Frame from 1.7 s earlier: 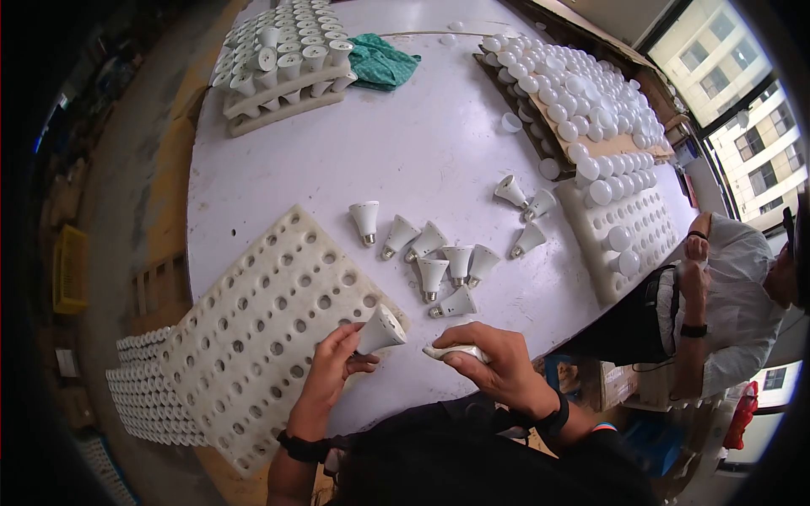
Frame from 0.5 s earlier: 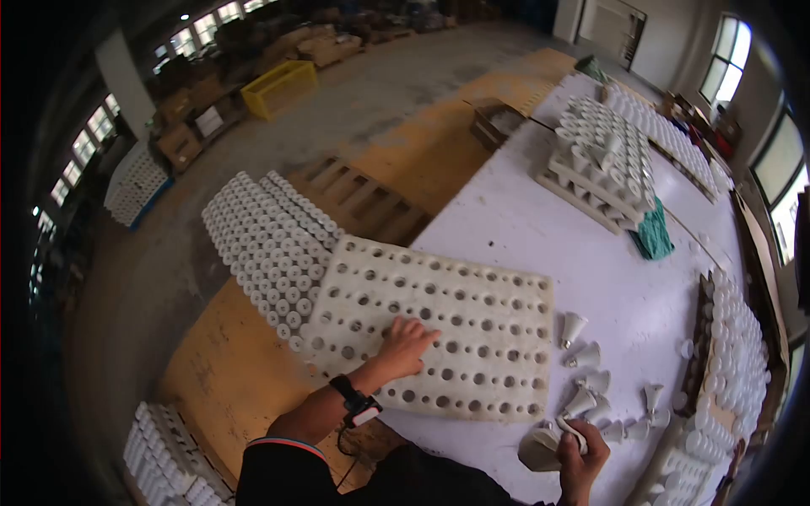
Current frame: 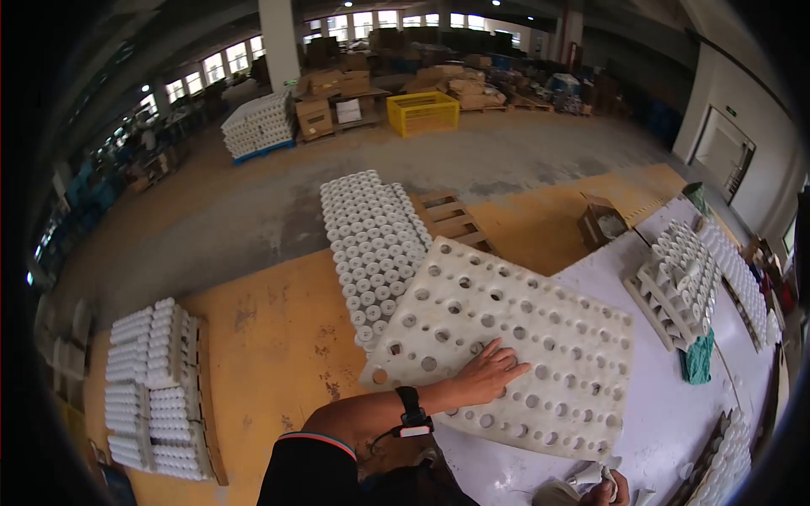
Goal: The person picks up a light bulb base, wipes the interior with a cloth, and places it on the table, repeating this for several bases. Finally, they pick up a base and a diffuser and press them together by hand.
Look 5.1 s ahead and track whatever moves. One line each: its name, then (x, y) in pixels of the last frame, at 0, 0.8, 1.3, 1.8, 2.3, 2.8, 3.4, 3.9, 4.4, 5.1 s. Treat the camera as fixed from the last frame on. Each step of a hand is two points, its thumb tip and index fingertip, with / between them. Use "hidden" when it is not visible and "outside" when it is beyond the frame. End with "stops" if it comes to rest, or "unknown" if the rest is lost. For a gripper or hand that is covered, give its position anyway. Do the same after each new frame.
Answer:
white perforated foam tray: (506, 348) outside hidden hidden hidden hidden hidden hidden hidden hidden
white glue piping bag: (576, 490) (440, 505) outside outside (541, 488) (534, 410) (534, 385) (515, 377) (517, 382) (548, 401)
crumpled white cloth: hidden (446, 356) (446, 356) (446, 356) (446, 356) (446, 356) (487, 362) (485, 377) (484, 386) (483, 348)
left hand: (498, 383)/(527, 364) outside unknown
right hand: (602, 482)/(606, 468) (425, 483)/(424, 466) (384, 483)/(377, 470) (447, 503)/(442, 489) (548, 469)/(550, 460) (540, 403)/(549, 395) (526, 379)/(532, 371) (507, 374)/(514, 364) (503, 381)/(511, 366) (547, 393)/(545, 386)

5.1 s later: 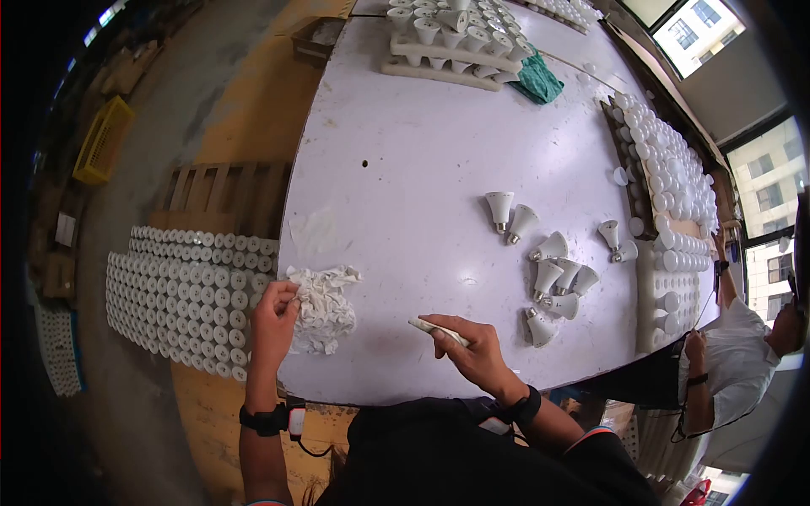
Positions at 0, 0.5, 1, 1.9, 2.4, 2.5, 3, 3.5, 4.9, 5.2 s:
white glue piping bag: (445, 334) (466, 359) (443, 355) (417, 337) (424, 309) (424, 299) (383, 273) (372, 281) (398, 289) (398, 289)
crumpled white cloth: (321, 307) (303, 301) stops
left hand: (294, 302)/(294, 290) (431, 381)/(432, 328) (453, 399)/(451, 371) (431, 404)/(417, 376) (393, 388)/(392, 373) (386, 383)/(385, 370) (364, 366)/(366, 357) (355, 362)/(355, 353) (538, 338)/(551, 323) (527, 350)/(530, 330)
right hand: (434, 331)/(423, 318) (478, 341)/(454, 331) (462, 297)/(439, 275) (411, 363)/(406, 335) (414, 322)/(417, 300) (413, 309)/(413, 292) (365, 275)/(364, 253) (348, 282)/(345, 273) (685, 208)/(680, 201) (626, 182)/(630, 167)

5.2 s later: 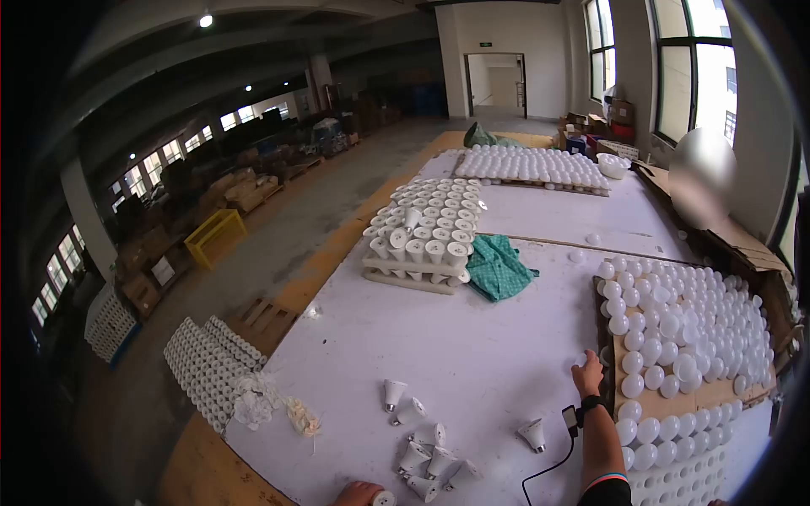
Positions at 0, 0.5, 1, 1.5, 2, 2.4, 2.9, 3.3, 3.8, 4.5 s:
white LED bulb base: (382, 498) (361, 496) (349, 458) (346, 500) (333, 501) (313, 485) (308, 505) outside outside (276, 488)
translucent dome diffuser: (581, 362) (531, 406) (435, 467) outside outside outside outside outside outside (295, 505)
left hand: (374, 505)/(381, 491) outside/(365, 492) (362, 478)/(369, 461) outside/(351, 495) outside/(345, 502) (303, 505)/(323, 491) outside/(332, 505) outside outside (259, 497)/(295, 494)
right hand: (576, 369)/(587, 351) (569, 376)/(579, 358) (427, 479)/(427, 447) outside/(375, 493) outside/(354, 504) outside/(375, 484) outside/(374, 501) outside/(345, 504) outside/(325, 494) outside/(280, 474)

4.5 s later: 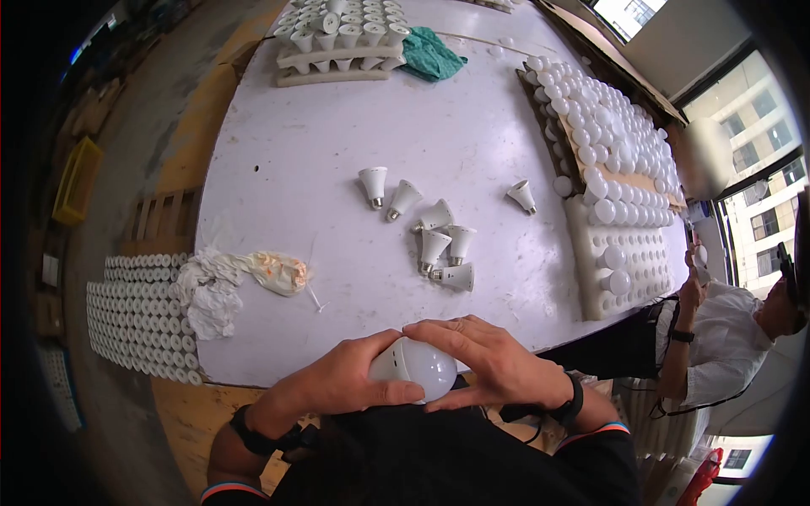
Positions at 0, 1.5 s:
white LED bulb base: (391, 367) (347, 425)
translucent dome diffuser: (429, 369) (372, 433)
left hand: (425, 393)/(414, 354) (374, 460)/(369, 390)
right hand: (436, 405)/(417, 326) (362, 400)/(314, 372)

